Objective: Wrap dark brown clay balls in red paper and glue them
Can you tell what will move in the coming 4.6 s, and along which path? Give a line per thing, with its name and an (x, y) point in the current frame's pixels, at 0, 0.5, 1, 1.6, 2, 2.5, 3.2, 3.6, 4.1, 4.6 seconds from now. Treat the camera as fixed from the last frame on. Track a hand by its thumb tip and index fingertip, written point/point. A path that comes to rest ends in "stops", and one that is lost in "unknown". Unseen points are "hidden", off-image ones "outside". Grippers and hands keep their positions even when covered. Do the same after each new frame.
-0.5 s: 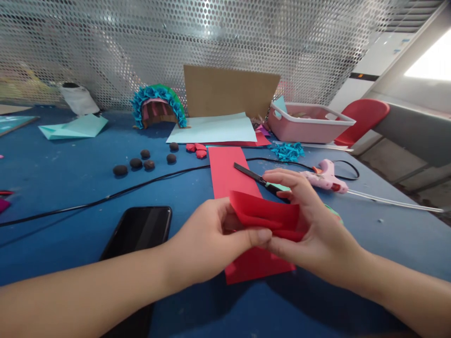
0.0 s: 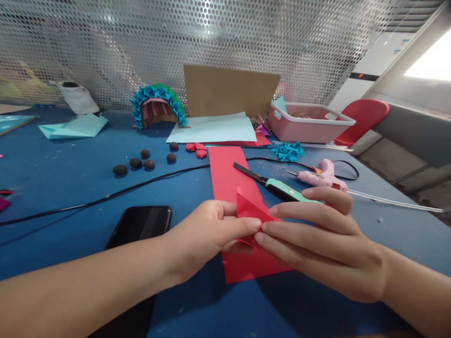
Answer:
red paper wrapper around a clay ball: (252, 212) (260, 229) (258, 225) (258, 209) (258, 211) (262, 218) (265, 224) (265, 228) (257, 239) (253, 226)
left hand: (275, 228)/(269, 230) (281, 242)/(270, 241) (274, 241)/(277, 236) (268, 223)/(270, 222) (272, 231)/(267, 219) (272, 226)/(273, 219) (273, 229)/(272, 235) (274, 237)/(270, 230) (270, 225)/(261, 219) (266, 237)/(262, 229)
right hand: (279, 239)/(261, 243) (267, 242)/(266, 251) (257, 242)/(265, 245) (275, 222)/(272, 203) (277, 225)/(262, 234) (278, 238)/(262, 242) (283, 253)/(261, 262) (263, 233)/(257, 214) (265, 248)/(259, 232) (260, 223)/(260, 226)

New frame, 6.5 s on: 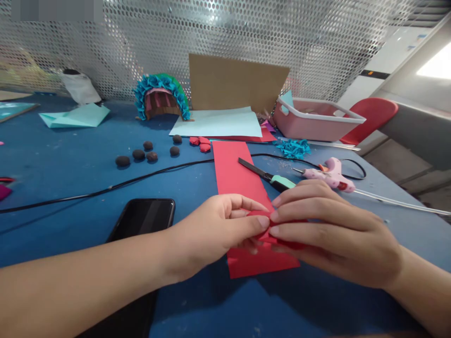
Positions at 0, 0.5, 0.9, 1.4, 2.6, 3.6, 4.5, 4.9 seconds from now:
red paper wrapper around a clay ball: (266, 230) (271, 218) (266, 212) (268, 226) (264, 223) (275, 216) (277, 210) (282, 227)
left hand: (280, 223)/(269, 217) (275, 219)/(265, 215) (282, 218)/(270, 213) (281, 225)/(278, 221) (292, 246)/(283, 230) (278, 218)/(264, 213) (278, 221)/(270, 216) (289, 226)/(286, 213)
right hand: (284, 238)/(276, 237) (276, 227)/(280, 233) (281, 223)/(269, 223) (284, 236)/(278, 246) (283, 222)/(277, 228) (277, 225)/(269, 214) (276, 209)/(279, 216) (300, 230)/(282, 225)

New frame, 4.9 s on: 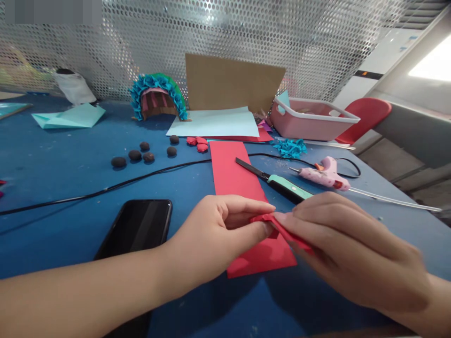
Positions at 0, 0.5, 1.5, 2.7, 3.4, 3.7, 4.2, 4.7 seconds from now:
red paper wrapper around a clay ball: (276, 226) (277, 222) (288, 207) (287, 198) (292, 213) (291, 214) (281, 198) (279, 209)
left hand: (282, 225)/(280, 213) (281, 218)/(288, 207) (279, 235)/(312, 167) (302, 212)/(295, 192) (306, 210)/(300, 204) (304, 208)/(301, 204) (285, 201)/(279, 185) (282, 212)/(291, 206)
right hand: (293, 229)/(275, 225) (293, 230)/(274, 218) (289, 213)/(303, 217) (304, 206)/(301, 204) (308, 205)/(296, 214) (305, 208)/(289, 203) (285, 214)/(287, 179) (288, 213)/(281, 206)

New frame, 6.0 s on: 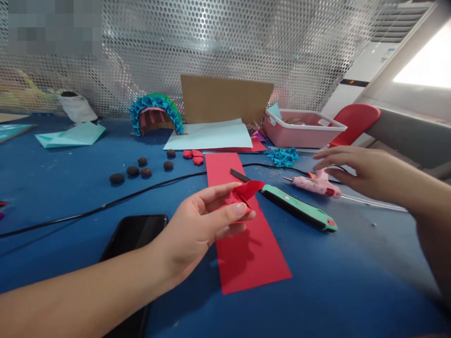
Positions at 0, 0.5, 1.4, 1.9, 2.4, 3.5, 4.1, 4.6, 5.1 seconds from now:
pink hot glue gun: (319, 185) (319, 185) (315, 225) (316, 233) (321, 226) (325, 228) (321, 224) (318, 221) (310, 182)
left hand: (250, 205)/(245, 187) (246, 202)/(241, 188) (248, 202)/(238, 179) (254, 216)/(246, 189) (252, 213)/(244, 186) (251, 215)/(244, 187) (248, 212)/(241, 188) (249, 211)/(242, 189) (258, 222)/(251, 197)
right hand: (324, 173)/(311, 173) (321, 177)/(311, 174) (296, 219)/(291, 209) (304, 229)/(300, 218) (306, 213)/(309, 213) (315, 215)/(314, 213) unknown

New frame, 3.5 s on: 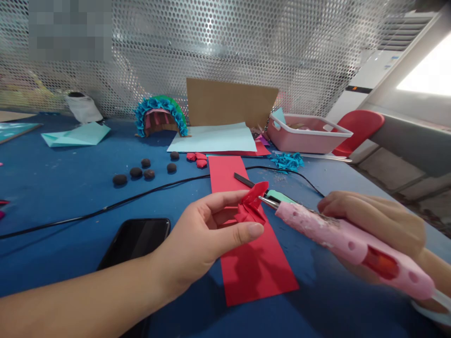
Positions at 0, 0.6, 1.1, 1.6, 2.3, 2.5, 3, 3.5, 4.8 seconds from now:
red paper wrapper around a clay ball: (251, 206) (250, 203) (250, 204) (261, 213) (273, 232) (272, 231) (270, 232) (269, 225) (276, 239)
pink hot glue gun: (347, 242) (341, 237) (337, 234) (319, 189) (327, 186) stops
left hand: (266, 226)/(256, 195) (263, 222)/(253, 195) (264, 221)/(253, 196) (275, 234)/(265, 205) (295, 257)/(285, 223) (291, 256)/(281, 219) (286, 256)/(277, 215) (286, 241)/(274, 221) (289, 252)/(281, 232)

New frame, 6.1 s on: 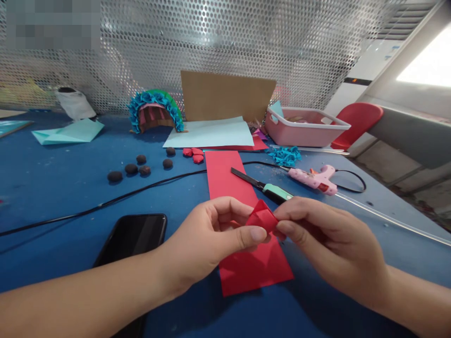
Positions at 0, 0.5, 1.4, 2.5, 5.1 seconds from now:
red paper wrapper around a clay ball: (262, 219) (266, 222) (259, 229) (269, 242) (243, 212)
pink hot glue gun: (315, 180) (315, 180) (315, 180) (315, 180) (326, 232)
left hand: (273, 231)/(258, 225) (277, 239)/(260, 230) (274, 244)/(266, 215) (279, 267)/(273, 239) (257, 232)/(252, 205)
right hand: (278, 220)/(276, 230) (285, 226)/(280, 233) (278, 235)/(271, 233) (274, 230)/(278, 232) (311, 223)/(309, 216)

